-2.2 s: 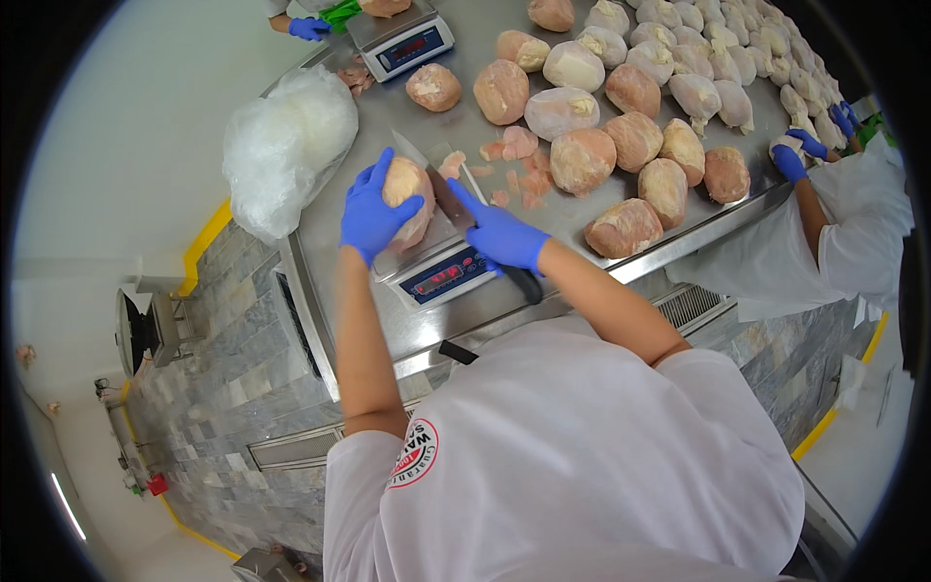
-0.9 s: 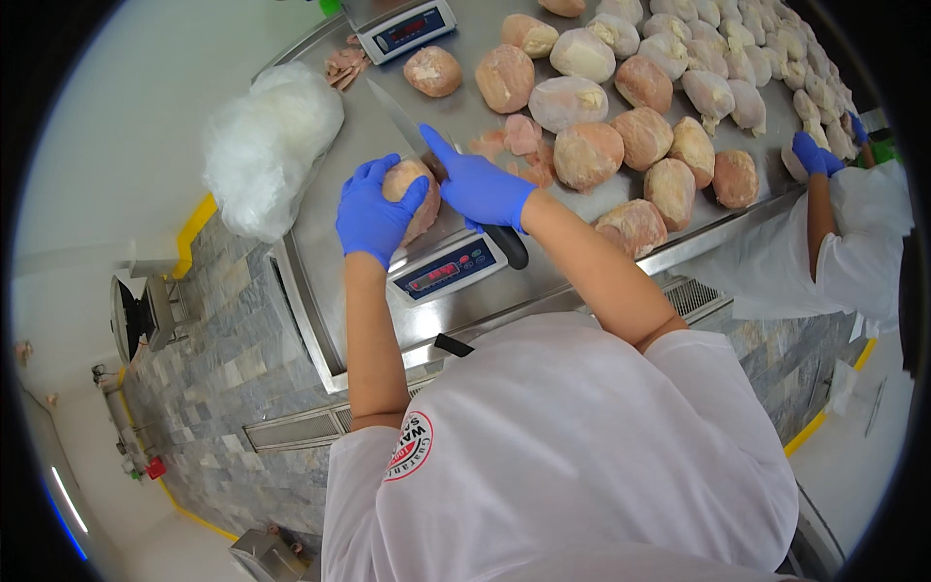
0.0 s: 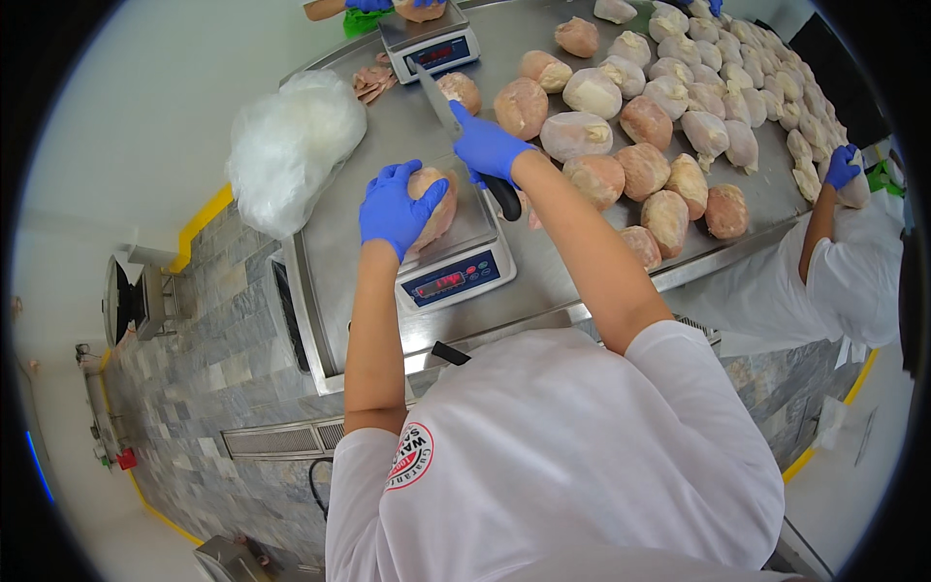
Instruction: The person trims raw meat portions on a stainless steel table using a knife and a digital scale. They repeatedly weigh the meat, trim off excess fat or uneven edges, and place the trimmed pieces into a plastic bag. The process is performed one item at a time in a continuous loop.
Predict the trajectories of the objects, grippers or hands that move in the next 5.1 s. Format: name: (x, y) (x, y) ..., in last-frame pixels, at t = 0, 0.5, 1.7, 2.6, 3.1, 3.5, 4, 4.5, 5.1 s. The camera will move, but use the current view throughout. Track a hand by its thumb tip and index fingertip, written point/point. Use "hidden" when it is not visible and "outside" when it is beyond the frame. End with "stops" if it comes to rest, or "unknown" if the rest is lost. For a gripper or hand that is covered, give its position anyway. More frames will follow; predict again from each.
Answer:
large knife with black handle: (460, 137) (467, 197) (469, 209) (469, 207) (525, 203) (528, 201) (505, 205) (513, 207) (455, 205)
left hand: (444, 191)/(414, 167) (443, 225)/(420, 166) (435, 193)/(427, 168) (429, 182)/(419, 164) (379, 167)/(372, 142) (388, 171)/(378, 146) (368, 171)/(366, 177) (407, 169)/(371, 155) (427, 184)/(381, 159)
right hand: (462, 153)/(454, 109) (474, 209)/(456, 159) (478, 222)/(460, 174) (481, 228)/(465, 175) (528, 218)/(522, 166) (526, 217)/(522, 164) (522, 228)/(502, 174) (525, 226)/(504, 168) (464, 221)/(449, 160)

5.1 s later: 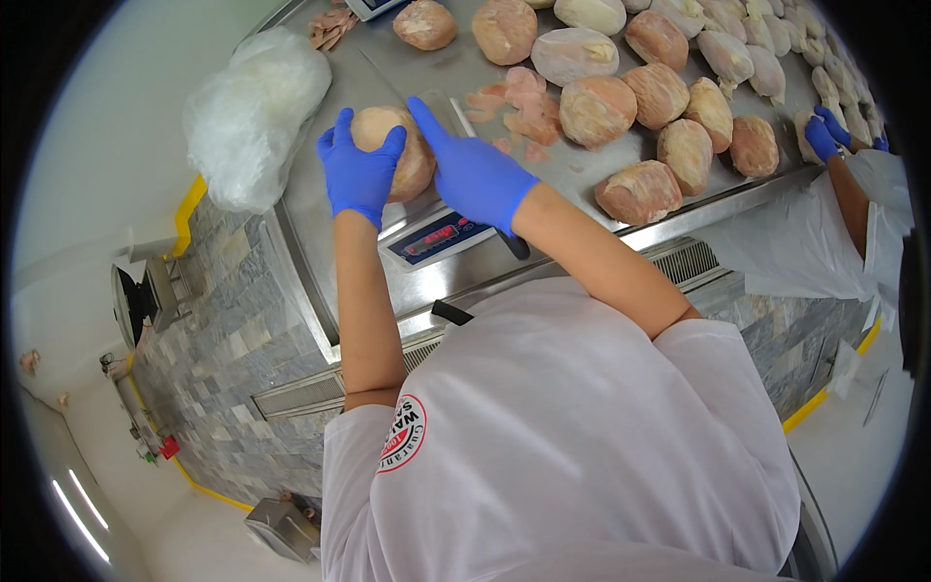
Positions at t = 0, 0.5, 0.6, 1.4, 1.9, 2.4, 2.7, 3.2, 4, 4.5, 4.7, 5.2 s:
large knife with black handle: (436, 151) (472, 142) (462, 142) (439, 148) (447, 161) (452, 162) (483, 158) (428, 130) (454, 150) (424, 138) (428, 147) (435, 153)
left hand: (402, 130)/(345, 111) (393, 141)/(355, 96) (404, 138)/(359, 96) (404, 125)/(345, 107) (402, 124)/(342, 108) (397, 127)/(346, 95) (416, 143)/(361, 96) (417, 144)/(358, 98) (405, 163)/(365, 97) (406, 155)/(361, 96) stops
right hand: (449, 168)/(422, 101) (487, 168)/(464, 107) (481, 167)/(459, 102) (447, 158)/(429, 97) (453, 173)/(433, 109) (468, 183)/(448, 121) (483, 168)/(456, 98) (429, 142)/(415, 85) (466, 163)/(439, 95) (422, 143)/(401, 81) (441, 165)/(416, 107) (444, 166)/(419, 109)

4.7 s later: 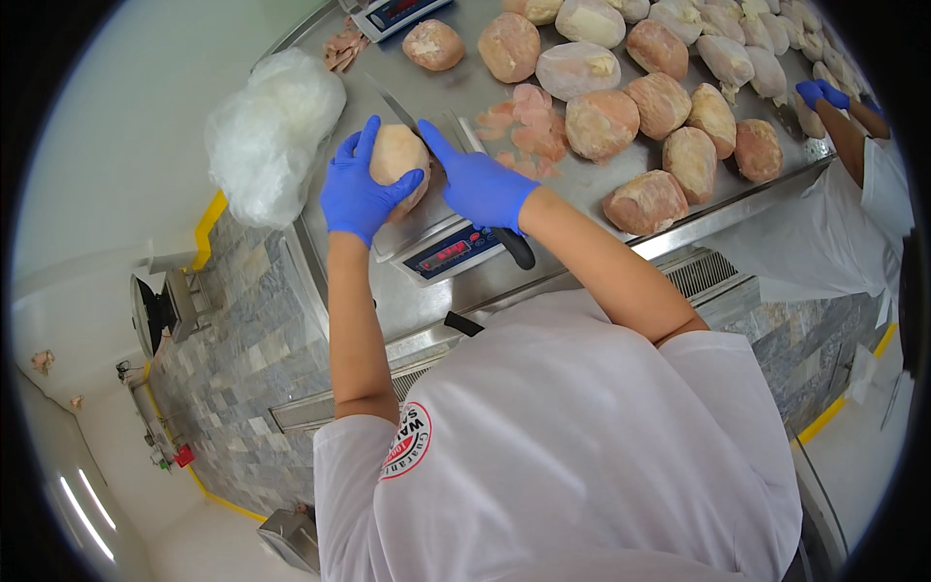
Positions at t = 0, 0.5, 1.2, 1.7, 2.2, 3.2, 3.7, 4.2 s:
large knife with black handle: (439, 164) (447, 170) (468, 168) (420, 152) (433, 150) (491, 144) (466, 136) (371, 186)
round raw meat portion: (396, 170) (397, 176) (389, 186) (394, 177) (393, 178) (369, 183) stops
left hand: (417, 175)/(374, 119) (419, 171)/(370, 118) (391, 158)/(351, 126) (401, 159)/(367, 136) (414, 157)/(377, 137) (384, 155)/(344, 132) (378, 168)/(343, 137) (385, 160)/(350, 137)
right hand: (452, 181)/(428, 125) (456, 182)/(431, 128) (481, 180)/(447, 114) (415, 174)/(397, 117) (430, 179)/(412, 117) (507, 176)/(491, 113) (467, 205)/(447, 143) (401, 257)/(395, 239)

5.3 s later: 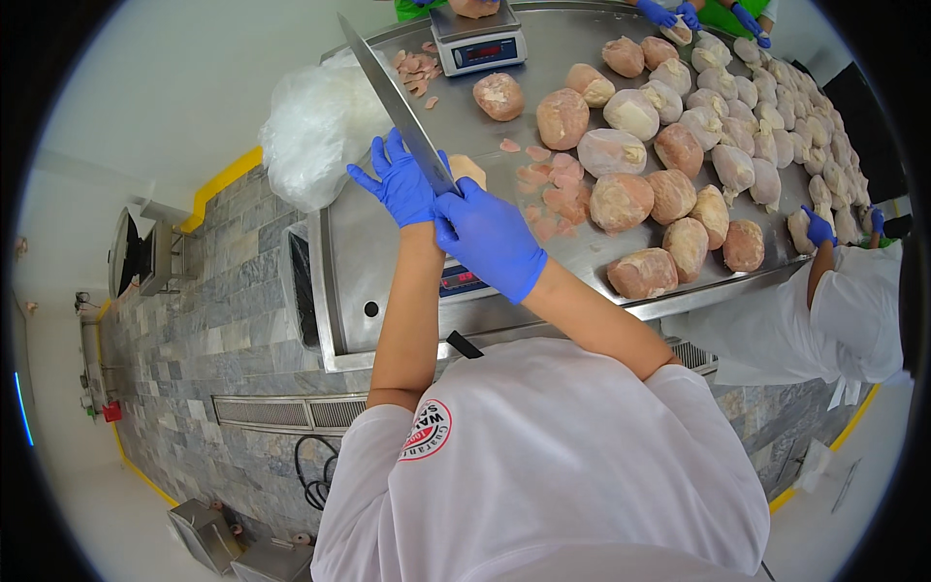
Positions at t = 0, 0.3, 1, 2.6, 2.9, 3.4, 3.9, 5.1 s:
large knife with black handle: (431, 163) (443, 149) (443, 153) (554, 200) (542, 211) (500, 220) (483, 210) (467, 167)
round raw meat portion: (461, 179) (461, 179) (461, 179) (452, 194) (496, 186) (522, 178) (522, 172) (503, 177)
left hand: (434, 157)/(416, 131) (409, 156)/(389, 128) (384, 159)/(357, 127) (447, 189)/(425, 146) (496, 224)/(465, 153) (487, 212)/(481, 149) (490, 208)/(482, 149) (489, 218)/(485, 153)
right hand: (440, 227)/(443, 217) (435, 214)/(434, 197) (431, 218)/(432, 205) (547, 205)/(552, 184) (536, 215)/(547, 181) (513, 245)/(529, 202) (498, 230)/(519, 175) (493, 194)/(496, 154)

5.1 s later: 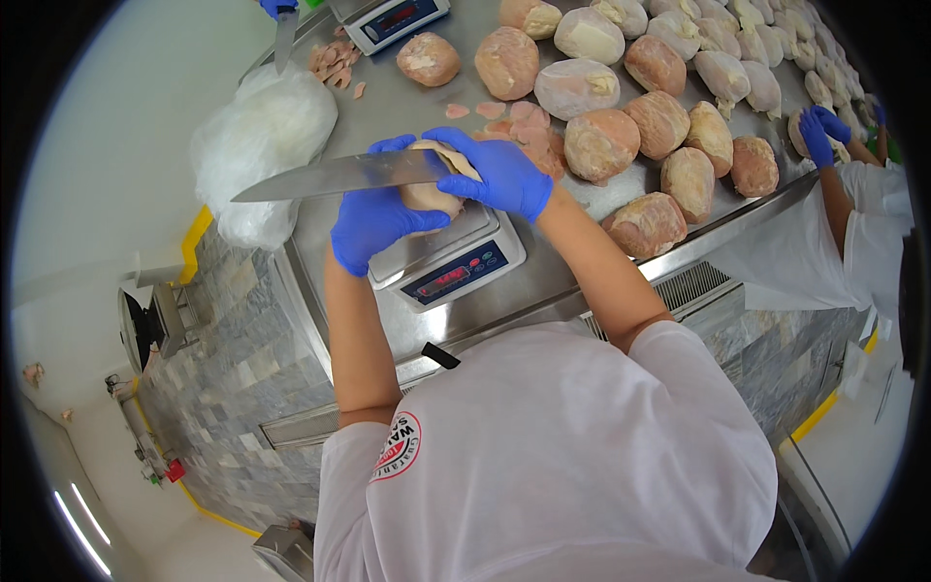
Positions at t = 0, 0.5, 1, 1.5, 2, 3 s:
large knife with black handle: (400, 167) (407, 164) (392, 155) (420, 177) (481, 144) hidden
round raw meat portion: (432, 182) (426, 190) (417, 192) (418, 194) (409, 193) (311, 264)
thin strip of pale fat trimming: (460, 163) (463, 164) (454, 163) (467, 173) (512, 150) hidden
left hand: (444, 217)/(416, 143) (438, 226)/(422, 149) (430, 219)/(408, 142) (445, 206)/(401, 146) (381, 177)/(332, 146) (284, 273)/(304, 231)
right hand: (438, 192)/(431, 138) (447, 192)/(433, 145) (429, 180)/(426, 135) (452, 194)/(431, 142) (491, 155)/(513, 129) (320, 292)/(295, 240)

